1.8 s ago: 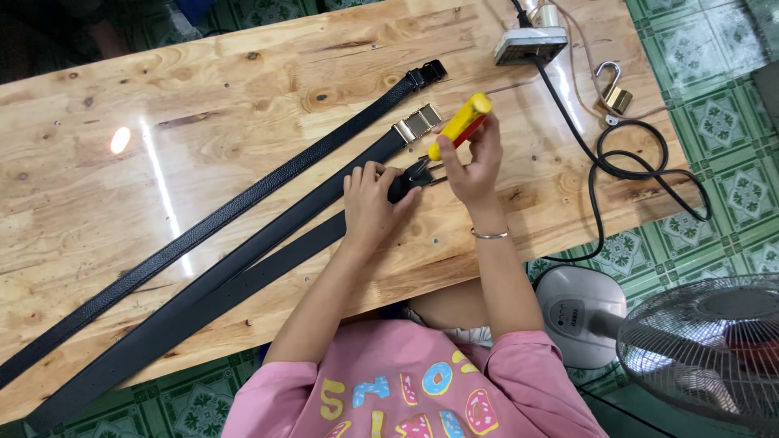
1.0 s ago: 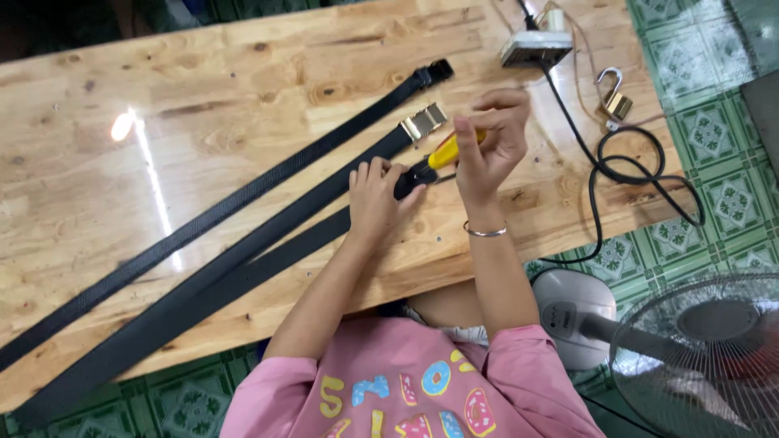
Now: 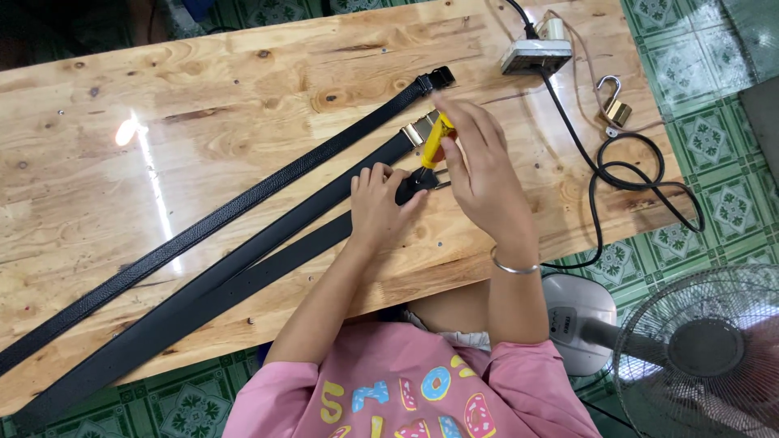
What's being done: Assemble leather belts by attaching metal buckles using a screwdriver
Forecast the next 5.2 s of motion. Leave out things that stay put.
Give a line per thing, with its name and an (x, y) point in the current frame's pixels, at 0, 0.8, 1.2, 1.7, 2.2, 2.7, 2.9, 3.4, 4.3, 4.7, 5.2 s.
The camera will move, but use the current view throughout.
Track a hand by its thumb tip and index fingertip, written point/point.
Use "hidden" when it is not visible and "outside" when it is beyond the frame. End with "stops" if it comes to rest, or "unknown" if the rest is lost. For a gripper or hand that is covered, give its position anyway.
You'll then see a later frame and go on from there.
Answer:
yellow and red screwdriver: (433, 144) (445, 160) (442, 154) (450, 156) (445, 140) (456, 138) (465, 131) (445, 135) (446, 151) (442, 158) (437, 160)
left hand: (423, 191)/(406, 177) (427, 191)/(406, 178) (426, 193)/(407, 179) (438, 177)/(431, 174) (430, 173)/(429, 170) (411, 166)/(416, 164) (384, 157)/(383, 185) (377, 151)/(379, 187) (378, 150)/(380, 182) stops
right hand: (449, 140)/(434, 100) (465, 174)/(439, 119) (431, 139)/(456, 137) (440, 132)/(479, 141) (437, 167)/(417, 132) (430, 158)/(440, 133) (438, 141)/(453, 122) (425, 166)/(434, 140) (437, 152)/(436, 133) (442, 157)/(439, 134) (443, 169)/(438, 119)

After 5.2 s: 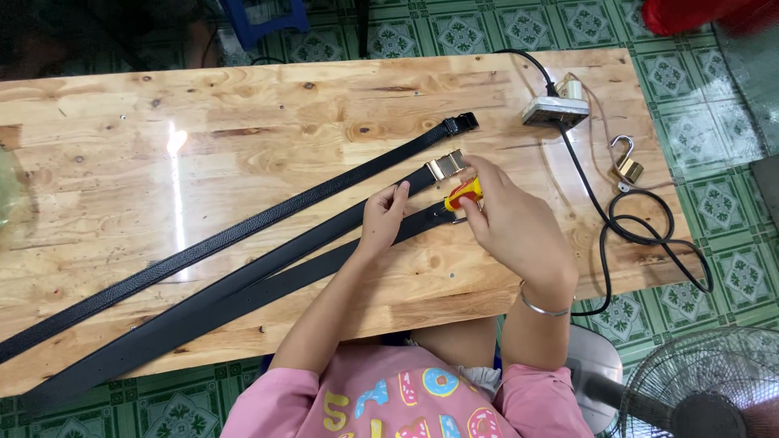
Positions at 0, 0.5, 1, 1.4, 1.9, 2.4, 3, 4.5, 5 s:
yellow and red screwdriver: (461, 195) (465, 203) (472, 193) (470, 185) (465, 190) (463, 177) (459, 186) (466, 193) (465, 191)
left hand: (405, 182)/(404, 211) (435, 214)/(430, 198) (445, 231)/(439, 203) (445, 231)/(440, 201) (443, 232)/(440, 199) stops
right hand: (466, 204)/(465, 159) (465, 183)/(495, 193) (481, 210)/(480, 182) (453, 177)/(471, 161) (464, 206)/(466, 175) (445, 174)/(453, 164) (474, 171)/(469, 163) (466, 186)/(476, 154) (463, 177)/(468, 155)

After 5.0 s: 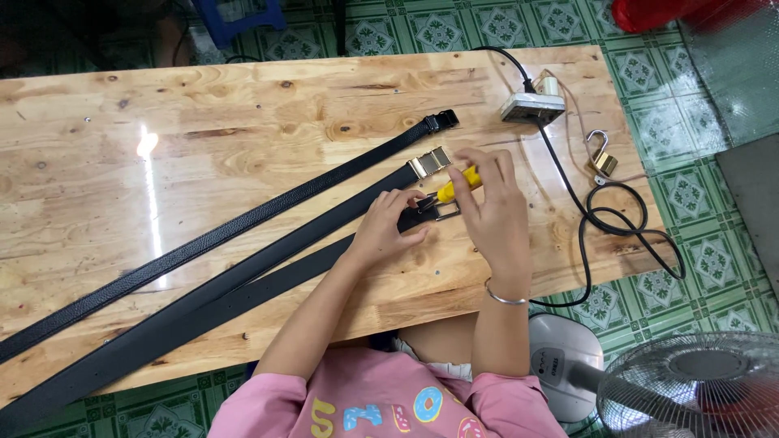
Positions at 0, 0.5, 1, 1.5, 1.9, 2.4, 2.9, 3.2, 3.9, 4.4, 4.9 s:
right hand: (450, 174)/(454, 152) (441, 179)/(451, 153) (445, 169)/(458, 141) (468, 179)/(466, 143) (448, 176)/(450, 150) (442, 182)/(446, 147) (451, 176)/(460, 152) (461, 178)/(460, 148) (446, 174)/(465, 140) (457, 179)/(462, 134) (452, 190)/(465, 145)

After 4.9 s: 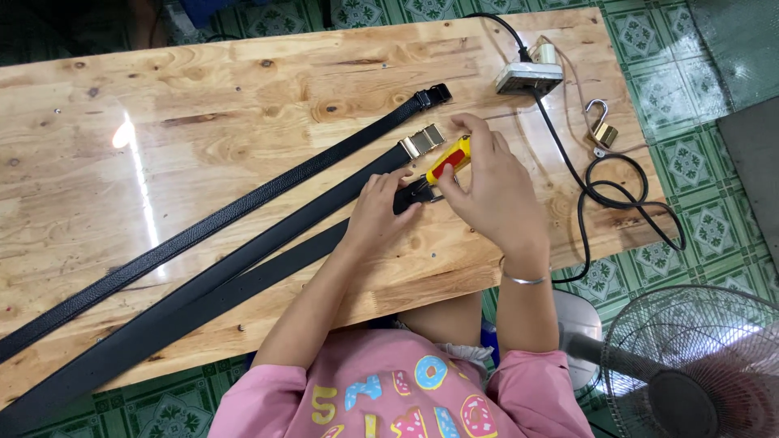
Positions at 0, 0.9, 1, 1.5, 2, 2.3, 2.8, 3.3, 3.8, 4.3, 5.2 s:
yellow and red screwdriver: (446, 164) (447, 172) (447, 169) (445, 165) (436, 165) (443, 165) (445, 165) (453, 159) (550, 138) (503, 125) (502, 128)
left hand: (419, 206)/(411, 175) (417, 208)/(412, 178) (418, 208)/(412, 178) (418, 207)/(413, 178) (418, 207)/(412, 179) (418, 207)/(412, 178) (419, 206)/(413, 178) (417, 207)/(411, 177) (409, 205)/(403, 174) (413, 201)/(410, 188) (415, 192)/(421, 189)
right hand: (443, 170)/(455, 121) (448, 182)/(454, 144) (445, 174)/(453, 132) (440, 160)/(453, 147) (425, 154)/(453, 147) (435, 144)/(466, 145) (435, 141)/(470, 143) (428, 152)/(466, 153) (559, 118)/(563, 128) (535, 112)/(518, 122) (533, 119)/(515, 128)

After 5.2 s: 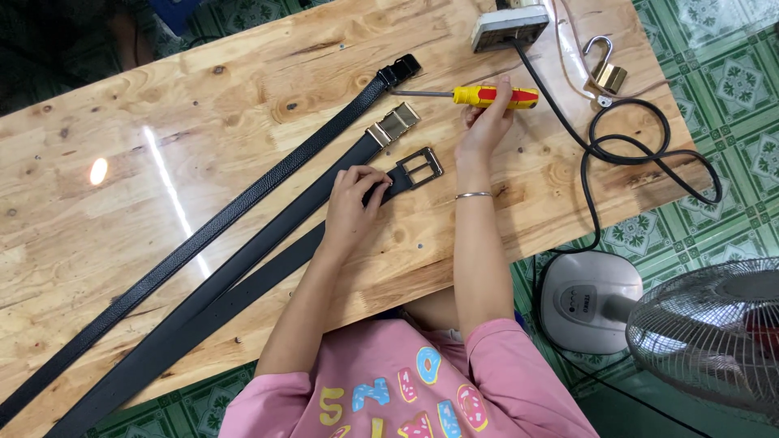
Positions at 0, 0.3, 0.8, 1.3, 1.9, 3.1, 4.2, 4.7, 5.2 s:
yellow and red screwdriver: (475, 95) (483, 82) (467, 86) (467, 86) (473, 85) (414, 115) (428, 123) (427, 126) (434, 128)
textured black belt with black buckle: (213, 227) (213, 227) (213, 227) (213, 227) (220, 222) (172, 242) (175, 236) stops
left hand: (384, 184)/(391, 180) (378, 181)/(378, 170) (379, 182)/(381, 169) (377, 184)/(379, 169) (393, 93)/(380, 66) (342, 179)/(330, 156) (356, 188)/(342, 166) (358, 188)/(344, 169) (363, 189)/(348, 167)
right hand: (508, 80)/(491, 92) (513, 74)/(494, 88) (489, 72)/(481, 89) (493, 74)/(482, 90) (501, 73)/(489, 90) (447, 85)/(427, 95) (453, 90)/(454, 90) (450, 90)/(461, 87) (466, 98)/(459, 92)

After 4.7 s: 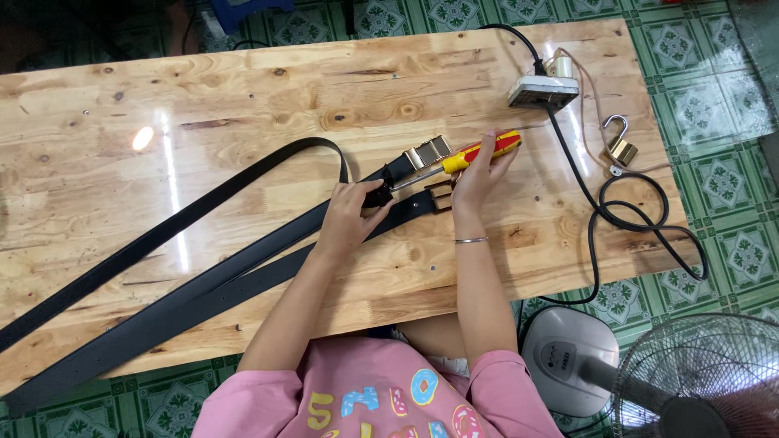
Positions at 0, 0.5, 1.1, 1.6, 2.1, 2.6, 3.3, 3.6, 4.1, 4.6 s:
textured black belt with black buckle: (195, 211) (198, 209) (199, 208) (203, 206) (201, 206) (197, 208) (197, 206) (199, 205) (192, 208) (171, 223)
right hand: (492, 131)/(500, 130) (502, 140)/(496, 135) (493, 138)/(497, 138) (489, 139)/(490, 137) (485, 134)/(485, 138) (473, 136)/(473, 138) (487, 131)/(485, 138) (488, 133)/(487, 140) (491, 132)/(489, 138) (495, 135)/(496, 138)

